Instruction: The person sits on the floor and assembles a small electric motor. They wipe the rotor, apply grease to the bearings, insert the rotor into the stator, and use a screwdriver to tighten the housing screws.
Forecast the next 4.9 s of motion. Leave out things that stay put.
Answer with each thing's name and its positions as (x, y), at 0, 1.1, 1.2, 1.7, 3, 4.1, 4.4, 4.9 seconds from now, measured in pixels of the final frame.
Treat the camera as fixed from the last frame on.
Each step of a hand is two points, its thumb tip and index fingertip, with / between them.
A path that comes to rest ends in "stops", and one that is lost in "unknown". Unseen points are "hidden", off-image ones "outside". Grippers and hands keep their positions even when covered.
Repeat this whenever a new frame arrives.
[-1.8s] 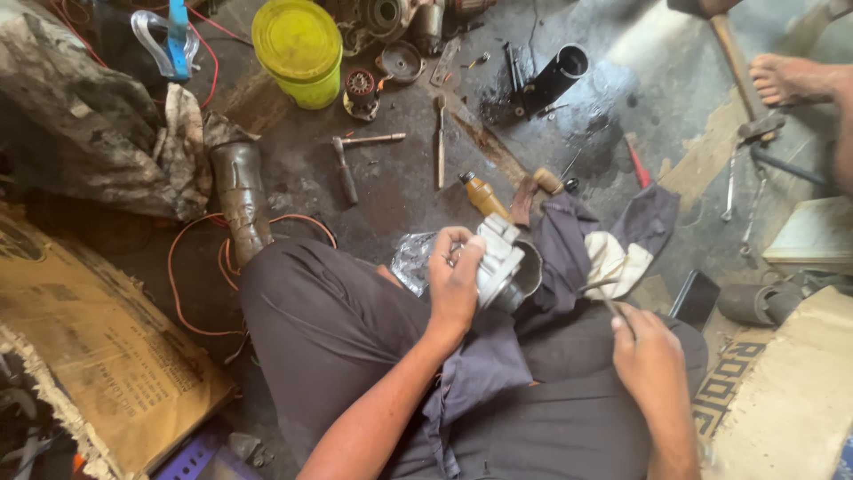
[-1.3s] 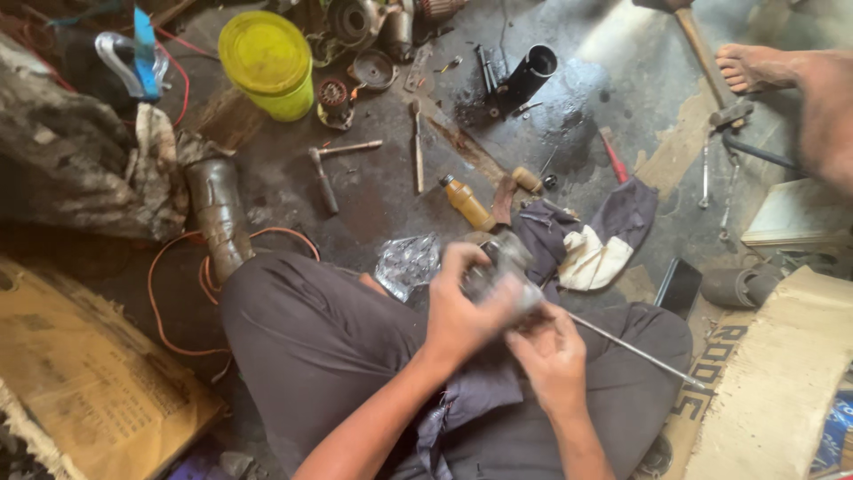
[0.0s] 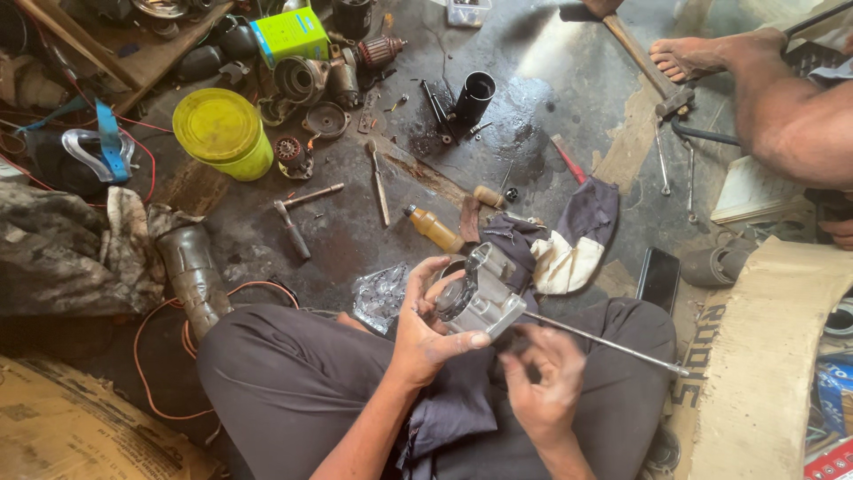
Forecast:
silver starter motor housing: (476, 293) (474, 274) (481, 275) (473, 278) stops
purple-grey rag with white patch: (533, 253) (524, 257) (526, 260) (558, 285) (562, 321) (596, 336) (641, 348) (580, 345)
left hand: (482, 341)/(446, 258) (483, 301)/(464, 243) (486, 299)/(471, 243) (451, 290)/(450, 218) (571, 362)/(575, 308) (575, 354)/(594, 286) (590, 443)/(573, 359) (493, 381)/(487, 376)
right hand: (512, 353)/(548, 329) (518, 273)/(544, 230) (516, 267)/(535, 232) (652, 266)/(647, 267) (596, 335)/(596, 317) (650, 308)/(625, 301) (731, 355)/(706, 330) (647, 359)/(678, 318)

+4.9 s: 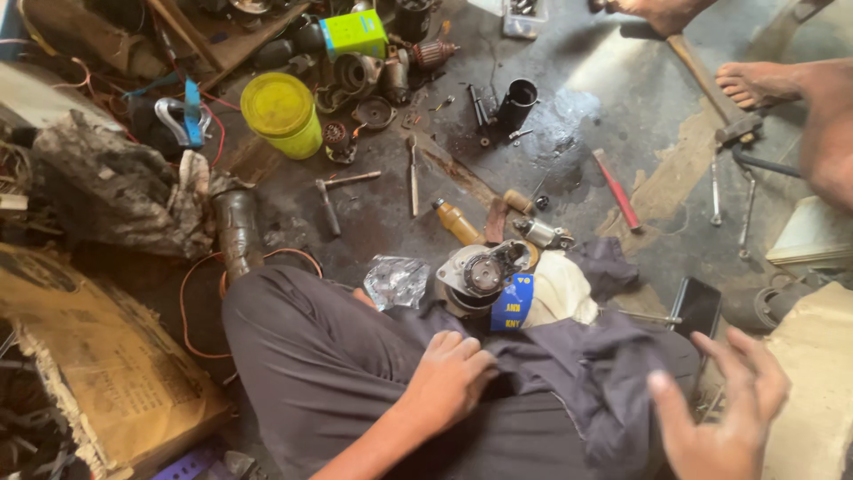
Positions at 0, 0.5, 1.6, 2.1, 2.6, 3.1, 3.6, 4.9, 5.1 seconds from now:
purple-grey rag with white patch: (586, 360) (509, 333) (518, 292) (511, 278) (523, 291) (519, 265) (550, 299) (554, 306) (530, 273)
left hand: (490, 378)/(484, 372) (451, 315)/(443, 299) (480, 302)/(487, 263) (465, 291)/(446, 233) (479, 281)/(462, 228) (493, 301)/(484, 244) (488, 305)/(484, 248) stops
right hand: (650, 381)/(689, 342) (549, 334)/(559, 317) (490, 302)/(509, 278) (459, 281)/(480, 251) (479, 317)/(474, 307) (494, 283)/(502, 257) (505, 303)/(513, 300) (568, 297)/(567, 280) (507, 280)/(496, 257)

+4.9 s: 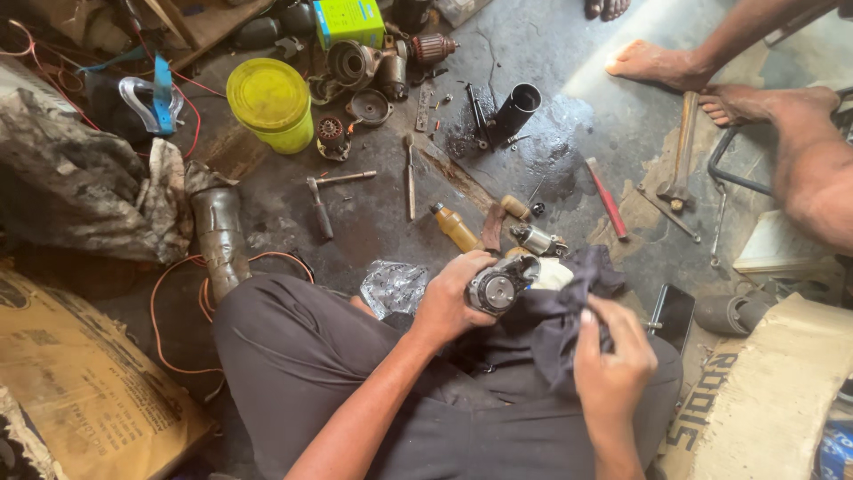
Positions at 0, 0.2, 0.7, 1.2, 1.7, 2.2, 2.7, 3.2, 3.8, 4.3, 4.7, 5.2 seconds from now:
long T-handle socket wrench: (645, 325) (645, 325) (645, 325) (645, 325) (645, 325) (645, 325) (645, 325) (645, 325) (618, 325) (638, 293) (640, 280) (640, 280)
purple-grey rag with white patch: (562, 320) (539, 286) (541, 331) (539, 313) (553, 313) (549, 321) (786, 210) (615, 190) stops
silver cylindrical solenoid: (538, 241) (538, 241) (538, 241) (538, 241) (538, 241) (538, 241) (538, 241) (538, 241) (538, 241) (538, 241) (544, 239) (555, 255)
left hand: (490, 318)/(489, 260) (490, 321)/(489, 258) (494, 320)/(490, 258) (492, 295)/(491, 259) (493, 313)/(490, 260) (499, 318)/(496, 264) (497, 321)/(501, 266) (496, 319)/(501, 265) (482, 325)/(500, 267) (484, 324)/(498, 273) (479, 320)/(492, 265) (341, 143)/(295, 109)
right hand: (580, 313)/(579, 296) (519, 294)/(509, 271) (519, 340)/(517, 326) (492, 339)/(485, 304) (518, 318)/(519, 305) (522, 360)/(563, 313) (833, 211)/outside (615, 235)/(652, 199) (548, 311)/(562, 287) (623, 234)/(628, 236) (547, 246)/(556, 221) (550, 275)/(563, 243)

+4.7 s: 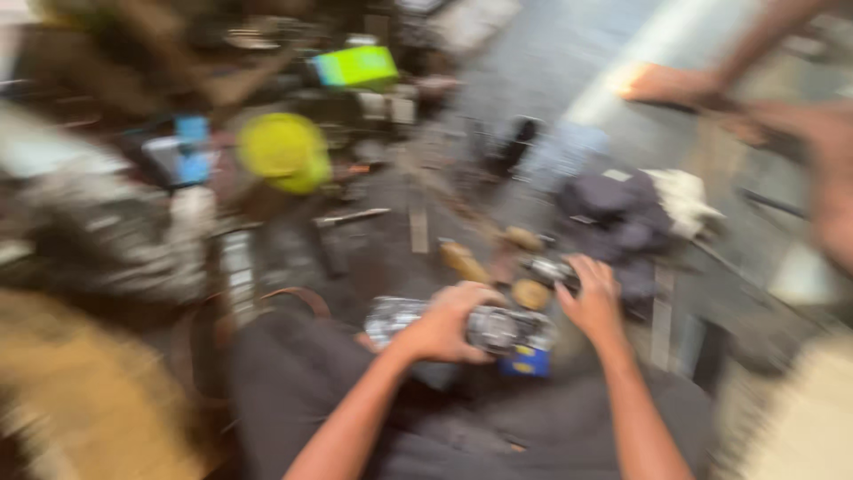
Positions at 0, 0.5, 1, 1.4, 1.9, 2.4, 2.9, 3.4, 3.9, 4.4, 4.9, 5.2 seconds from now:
yellow-green grease tub: (293, 164) (293, 164) (304, 148) (332, 170) (404, 259) (385, 268) (393, 263) (404, 269) stops
round yellow-green lid: (277, 148) (277, 148) (295, 135) (329, 159) (390, 245) (380, 257) (387, 258) (269, 201) (288, 225) stops
silver cylindrical solenoid: (556, 271) (571, 286) (575, 308) (566, 317) stops
left hand: (483, 358)/(495, 302) (346, 188)/(304, 160) (330, 145)/(259, 89) (363, 201)/(314, 125) (401, 285)/(398, 196) (392, 288)/(385, 216) (397, 295)/(396, 224) (227, 161)/(244, 154) (391, 210)/(389, 210) (397, 210)/(398, 226) (391, 206)/(392, 223) (386, 204)/(386, 222)
right hand: (559, 279)/(566, 253) (566, 307)/(578, 274) (567, 315)/(581, 278) (545, 311)/(582, 291) (361, 297)/(445, 223) (339, 290)/(414, 219) (330, 262)/(391, 205) (369, 295)/(446, 256) (425, 325)/(423, 267) (377, 311)/(417, 241) (363, 302)/(406, 244) (358, 305)/(397, 252)

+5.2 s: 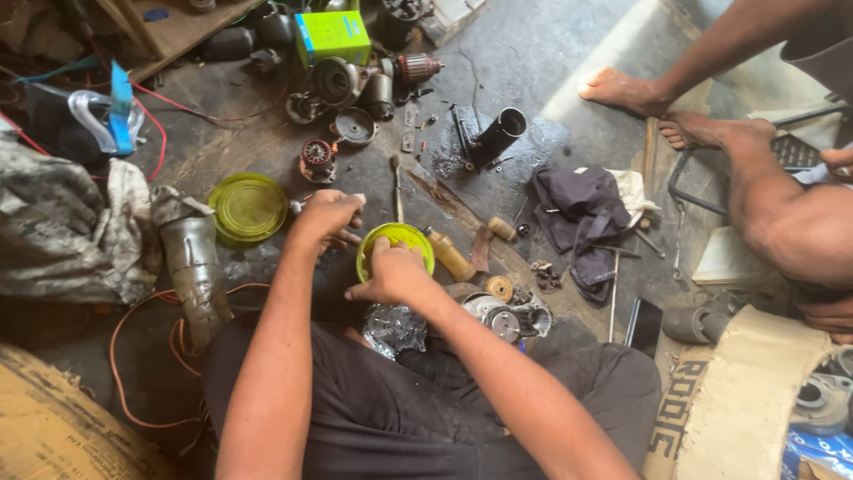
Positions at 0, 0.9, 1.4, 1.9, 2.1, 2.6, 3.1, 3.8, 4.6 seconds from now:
left hand: (371, 189)/(368, 207) (363, 199)/(349, 205) (368, 198)/(353, 202) (372, 194)/(355, 196) (370, 202)/(353, 202) (389, 205)/(376, 212) (393, 220)/(379, 213) (390, 226)/(374, 219) (335, 187)/(325, 181)
right hand: (342, 298)/(380, 240) (532, 351)/(563, 308) (535, 346)/(579, 298) (548, 340)/(591, 291) (548, 350)/(575, 296) (511, 339)/(535, 292) (418, 351)/(396, 310) (407, 359)/(429, 296) (580, 183)/(610, 153)

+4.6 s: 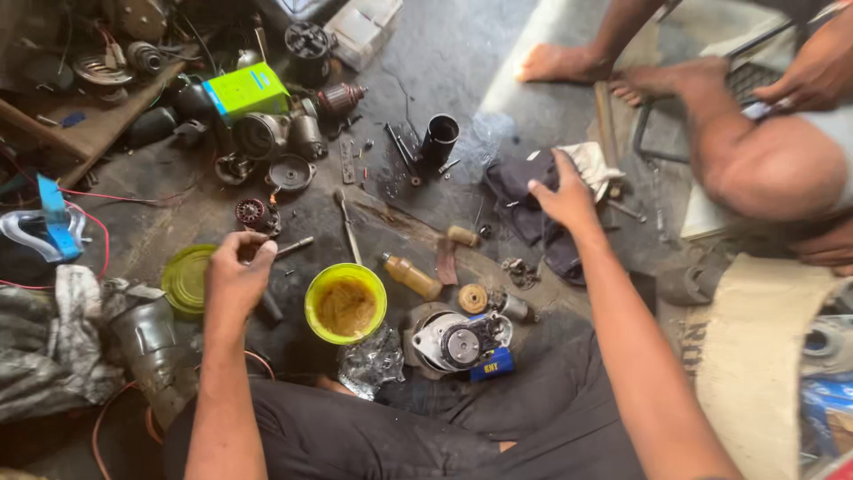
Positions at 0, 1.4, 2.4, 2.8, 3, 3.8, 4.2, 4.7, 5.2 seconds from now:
silver starter motor housing: (458, 343) (458, 343) (470, 340) stops
silver cylindrical solenoid: (513, 307) (509, 304) (591, 372) (573, 373) (566, 355) (496, 347) (513, 338) stops
left hand: (274, 241)/(265, 236) (456, 390)/(419, 317) (477, 373)/(464, 313) (475, 375)/(463, 309) (474, 374)/(464, 311) stops
right hand: (526, 171)/(549, 134) (503, 315)/(511, 288) (592, 385)/(609, 328) (557, 384)/(618, 320) (559, 362)/(613, 304) (513, 356)/(515, 296) (527, 346)/(555, 283) (533, 352)/(564, 294) (536, 351)/(569, 297)

